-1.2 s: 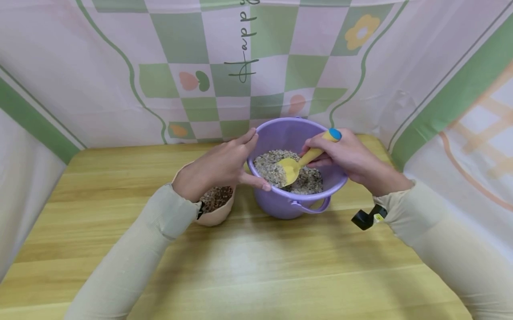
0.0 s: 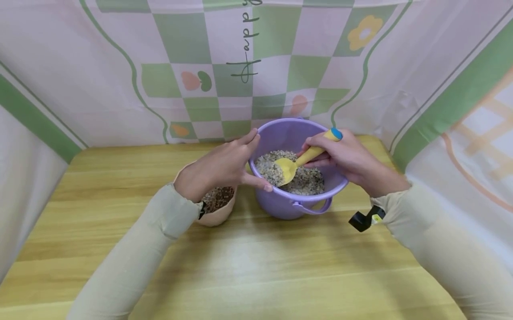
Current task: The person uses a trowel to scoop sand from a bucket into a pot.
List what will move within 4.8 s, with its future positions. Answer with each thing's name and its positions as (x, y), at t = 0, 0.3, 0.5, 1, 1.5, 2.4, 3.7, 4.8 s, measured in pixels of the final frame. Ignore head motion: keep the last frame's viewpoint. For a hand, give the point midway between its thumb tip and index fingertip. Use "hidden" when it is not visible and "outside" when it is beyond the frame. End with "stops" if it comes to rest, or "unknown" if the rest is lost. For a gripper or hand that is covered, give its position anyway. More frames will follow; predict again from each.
yellow trowel with blue end cap: (302, 160) (302, 160) (301, 160) (301, 159) (300, 157) (303, 154) (306, 152) (317, 148)
right hand: (313, 145) (313, 145) (313, 145) (313, 143) (315, 142) (321, 138) (329, 135) (345, 131)

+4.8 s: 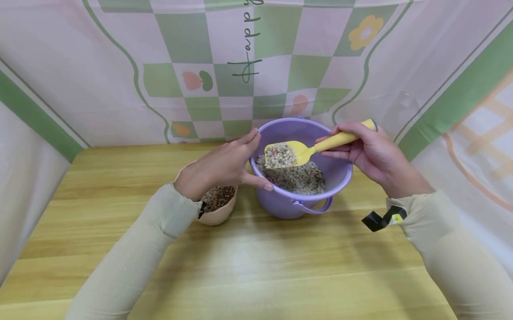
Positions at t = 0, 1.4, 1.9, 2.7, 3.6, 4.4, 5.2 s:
yellow trowel with blue end cap: (317, 148) (321, 140) (308, 142) (279, 146) (259, 153) (250, 151) (250, 150)
left hand: (277, 158) (267, 157) (240, 168) (215, 189) (208, 186) stops
right hand: (346, 131) (354, 123) (339, 122) (306, 125) (279, 130) (266, 137) (262, 141)

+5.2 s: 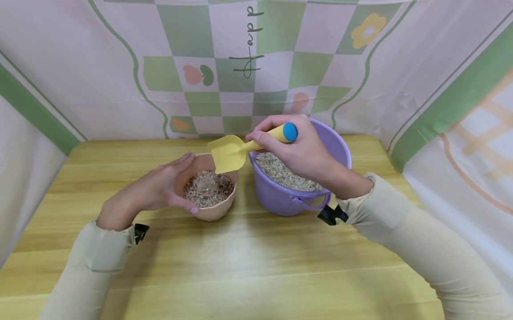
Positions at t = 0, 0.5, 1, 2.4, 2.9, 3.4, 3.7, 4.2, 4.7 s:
yellow trowel with blue end cap: (251, 146) (266, 138) (300, 125) (330, 139) (334, 143) (334, 145) (331, 147) (324, 152) (324, 152)
left hand: (207, 181) (206, 180) (211, 174) (275, 154) stops
right hand: (263, 137) (281, 128) (322, 113) (344, 128) (343, 131) (342, 134) (339, 136) (331, 142) (329, 144)

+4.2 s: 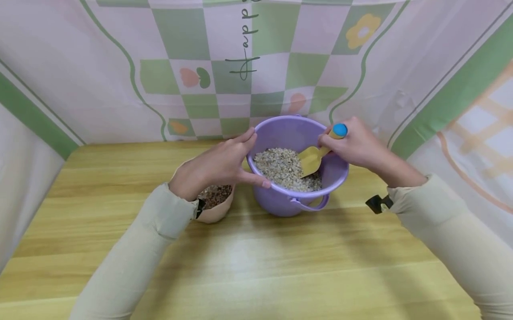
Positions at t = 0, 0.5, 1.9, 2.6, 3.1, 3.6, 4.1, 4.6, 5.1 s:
yellow trowel with blue end cap: (321, 152) (321, 153) (312, 157) (309, 158) (309, 158) (305, 157) (303, 156) (303, 156) (299, 154)
right hand: (328, 142) (326, 144) (319, 147) (315, 147) (316, 146) (313, 145) (310, 144) stops

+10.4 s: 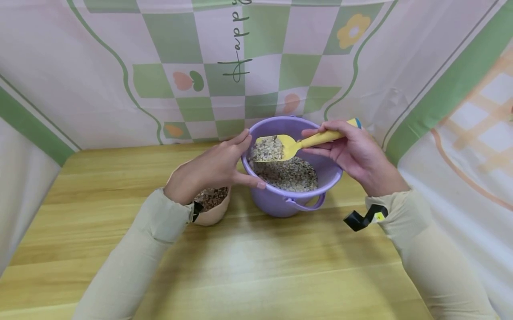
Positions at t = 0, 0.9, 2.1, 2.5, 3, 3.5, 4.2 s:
yellow trowel with blue end cap: (305, 143) (317, 139) (311, 137) (303, 139) (288, 143) (275, 147) (256, 147)
right hand: (332, 129) (349, 125) (348, 122) (338, 124) (322, 126) (303, 129) (280, 128)

